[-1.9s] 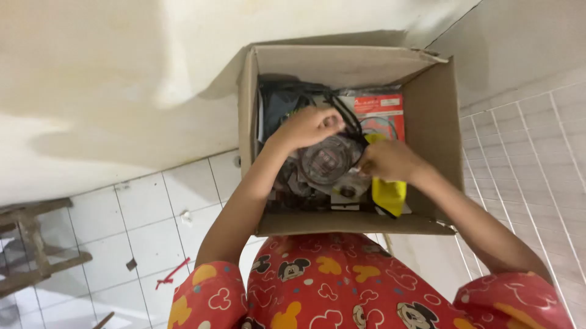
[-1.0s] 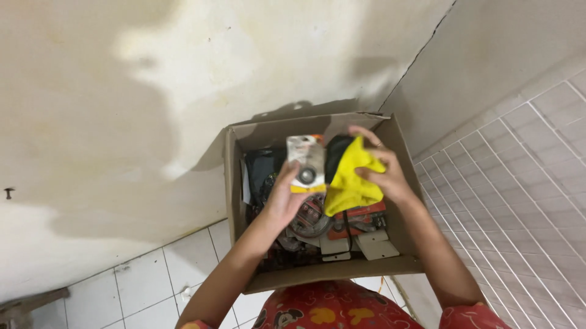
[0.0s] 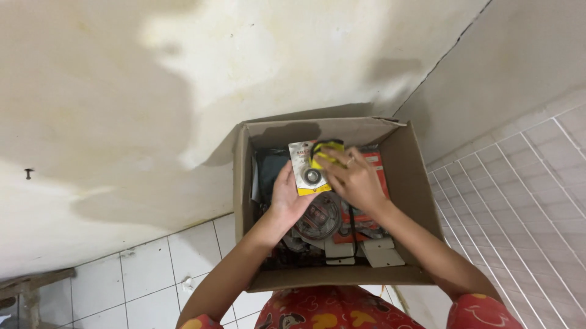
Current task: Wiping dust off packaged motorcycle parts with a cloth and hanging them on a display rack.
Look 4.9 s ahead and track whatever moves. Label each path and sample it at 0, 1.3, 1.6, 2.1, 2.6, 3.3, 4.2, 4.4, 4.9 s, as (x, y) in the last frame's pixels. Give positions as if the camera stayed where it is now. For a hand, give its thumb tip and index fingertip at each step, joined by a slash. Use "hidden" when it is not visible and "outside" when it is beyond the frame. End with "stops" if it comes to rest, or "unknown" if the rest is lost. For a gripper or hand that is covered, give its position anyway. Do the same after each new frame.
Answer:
white and yellow bearing blister pack: (309, 169) (321, 177) (320, 179) (317, 178) (314, 180) (312, 175) (317, 179) stops
yellow and black cloth: (328, 156) (332, 162) (330, 170) (332, 172) (327, 163) (334, 190) (339, 186) (340, 191) (345, 185)
left hand: (288, 159)/(303, 154) (306, 166)/(323, 161) (305, 167)/(320, 161) (306, 165)/(315, 158) (313, 165)/(308, 153) (309, 166)/(310, 156) (313, 165)/(315, 148) (314, 167)/(321, 150) (313, 169)/(316, 151)
right hand: (327, 166)/(319, 162) (329, 165)/(325, 156) (328, 169)/(323, 166) (326, 172)/(324, 169) (326, 179)/(315, 171) (320, 182)/(326, 170) (330, 162)/(326, 156) (322, 174)/(320, 170) (333, 160)/(333, 155)

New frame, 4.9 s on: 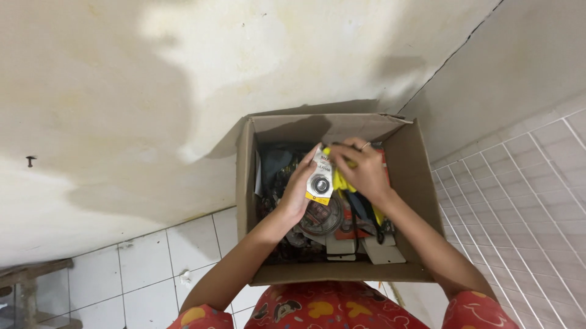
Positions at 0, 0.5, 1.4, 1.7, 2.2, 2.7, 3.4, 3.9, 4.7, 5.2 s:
white and yellow bearing blister pack: (320, 176) (317, 172) (309, 165) (306, 158) (319, 164) (312, 162) (318, 173) (325, 177) (325, 173) (298, 157)
yellow and black cloth: (346, 181) (337, 184) (334, 198) (333, 215) (331, 214) (328, 204) (343, 205) (345, 194) (350, 175) (327, 203)
left hand: (315, 163)/(319, 146) (308, 159)/(310, 141) (296, 154)/(297, 139) (292, 148)/(293, 132) (299, 163)/(305, 151) (297, 155)/(300, 141) (316, 160)/(323, 152) (326, 160)/(331, 151) (315, 157)/(324, 152) (280, 149)/(285, 136)
right hand: (335, 155)/(335, 150) (329, 170)/(324, 166) (323, 174)/(321, 171) (316, 187)/(314, 185) (319, 177)/(316, 174) (318, 182)/(314, 179) (331, 161)/(331, 158) (338, 151)/(338, 151) (347, 147)/(344, 144) (319, 187)/(317, 186)

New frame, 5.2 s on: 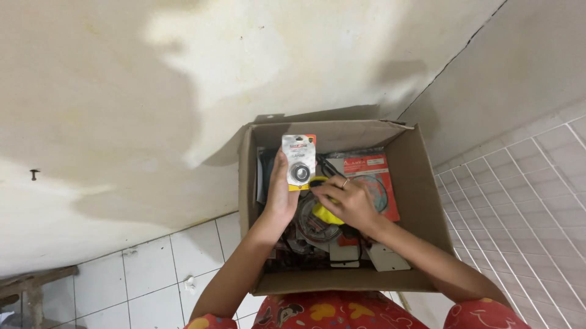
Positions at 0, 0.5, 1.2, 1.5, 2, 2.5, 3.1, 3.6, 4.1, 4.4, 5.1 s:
white and yellow bearing blister pack: (299, 163) (320, 171) (301, 180) (293, 179) (288, 183) (290, 184) (289, 181) (292, 184) (300, 187) (302, 187) (313, 194)
yellow and black cloth: (328, 209) (326, 217) (347, 190) (338, 212) (320, 226) (322, 222) (316, 235) (327, 224) (325, 220) (335, 223) (338, 215)
left hand: (280, 155)/(285, 142) (317, 176)/(317, 159) (291, 161)/(296, 156) (263, 163)/(295, 148) (248, 168)/(284, 154) (252, 168)/(288, 156) (252, 168)/(286, 155) (259, 169)/(291, 155) (271, 168)/(303, 160) (277, 166)/(307, 160) (302, 165)/(326, 168)
right hand: (320, 193)/(318, 192) (316, 197)/(313, 196) (352, 162)/(350, 160) (326, 184)/(321, 177) (308, 211)/(301, 200) (311, 203)/(306, 199) (307, 215)/(303, 214) (319, 196)/(315, 193) (313, 197)/(310, 195) (318, 189)/(316, 185) (325, 178)/(322, 173)

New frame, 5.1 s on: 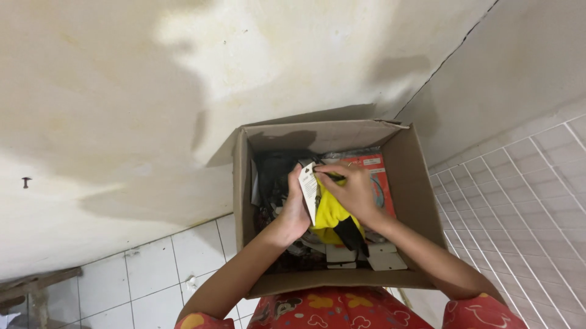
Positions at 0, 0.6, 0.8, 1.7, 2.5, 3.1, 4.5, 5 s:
white and yellow bearing blister pack: (309, 191) (315, 198) (316, 197) (289, 177) (311, 193) (292, 179) (304, 178) (297, 174)
left hand: (298, 162)/(323, 164) (308, 166)/(329, 174) (309, 166)/(327, 174) (257, 154)/(295, 145) (292, 163)/(324, 165) (263, 152)/(303, 148) (291, 149)/(324, 147) (278, 148)/(306, 140)
right hand: (321, 175)/(318, 170) (318, 176)/(318, 169) (316, 179)/(316, 172) (308, 199)/(303, 195) (318, 180)/(316, 177) (324, 202)/(323, 201) (302, 170)/(299, 165) (296, 162)/(298, 158)

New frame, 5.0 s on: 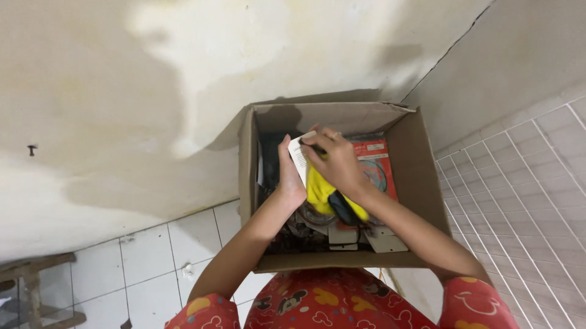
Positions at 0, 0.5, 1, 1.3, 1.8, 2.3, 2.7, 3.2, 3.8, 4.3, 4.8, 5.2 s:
white and yellow bearing blister pack: (301, 160) (293, 141) (291, 155) (290, 155) (289, 151) (292, 157) (290, 155) (290, 157) (287, 156) (289, 158) stops
yellow and black cloth: (329, 194) (339, 186) (321, 182) (324, 187) (314, 198) (338, 208) (317, 208) (334, 198) (329, 209) (328, 204) stops
left hand: (284, 133)/(311, 126) (274, 132)/(301, 118) (269, 144)/(286, 121) (265, 144)/(282, 117) (261, 144)/(284, 118) (263, 147)/(285, 122) (260, 146)/(282, 122) (260, 146)/(280, 123) (257, 146)/(279, 123) (260, 148)/(282, 124) (267, 149)/(291, 127) (271, 146)/(297, 123)
right hand: (302, 147)/(304, 143) (282, 157)/(282, 153) (298, 139)/(297, 134) (304, 144)/(303, 139) (294, 173)/(295, 172) (310, 173)/(313, 167) (309, 185)/(306, 183) (324, 167)/(325, 163) (315, 179)/(315, 175) (311, 173)/(314, 170) (311, 164)/(313, 161) (308, 161)/(312, 161)

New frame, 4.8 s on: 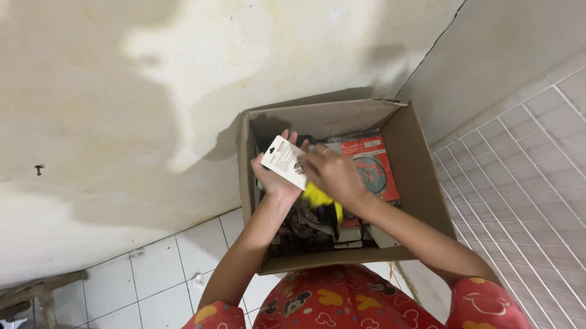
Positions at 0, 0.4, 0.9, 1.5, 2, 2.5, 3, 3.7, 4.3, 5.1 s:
yellow and black cloth: (321, 199) (322, 201) (323, 191) (322, 198) (319, 203) (312, 208) (319, 199) (320, 207) (318, 193) (325, 205)
left hand: (261, 154)/(284, 131) (264, 151)/(289, 127) (267, 151)/(289, 127) (270, 144)/(299, 124) (258, 140)/(287, 122) (255, 144)/(284, 126) (251, 146)/(281, 124) (252, 148)/(276, 124) (253, 150)/(280, 125) (265, 137)/(284, 131)
right hand: (305, 166)/(307, 163) (301, 163)/(305, 163) (298, 152)/(301, 146) (283, 153)/(283, 150) (304, 184)/(299, 183) (296, 182)/(294, 178) (305, 171)/(304, 169) (295, 170)/(295, 166) (304, 160)/(303, 157) (311, 185)/(310, 173)

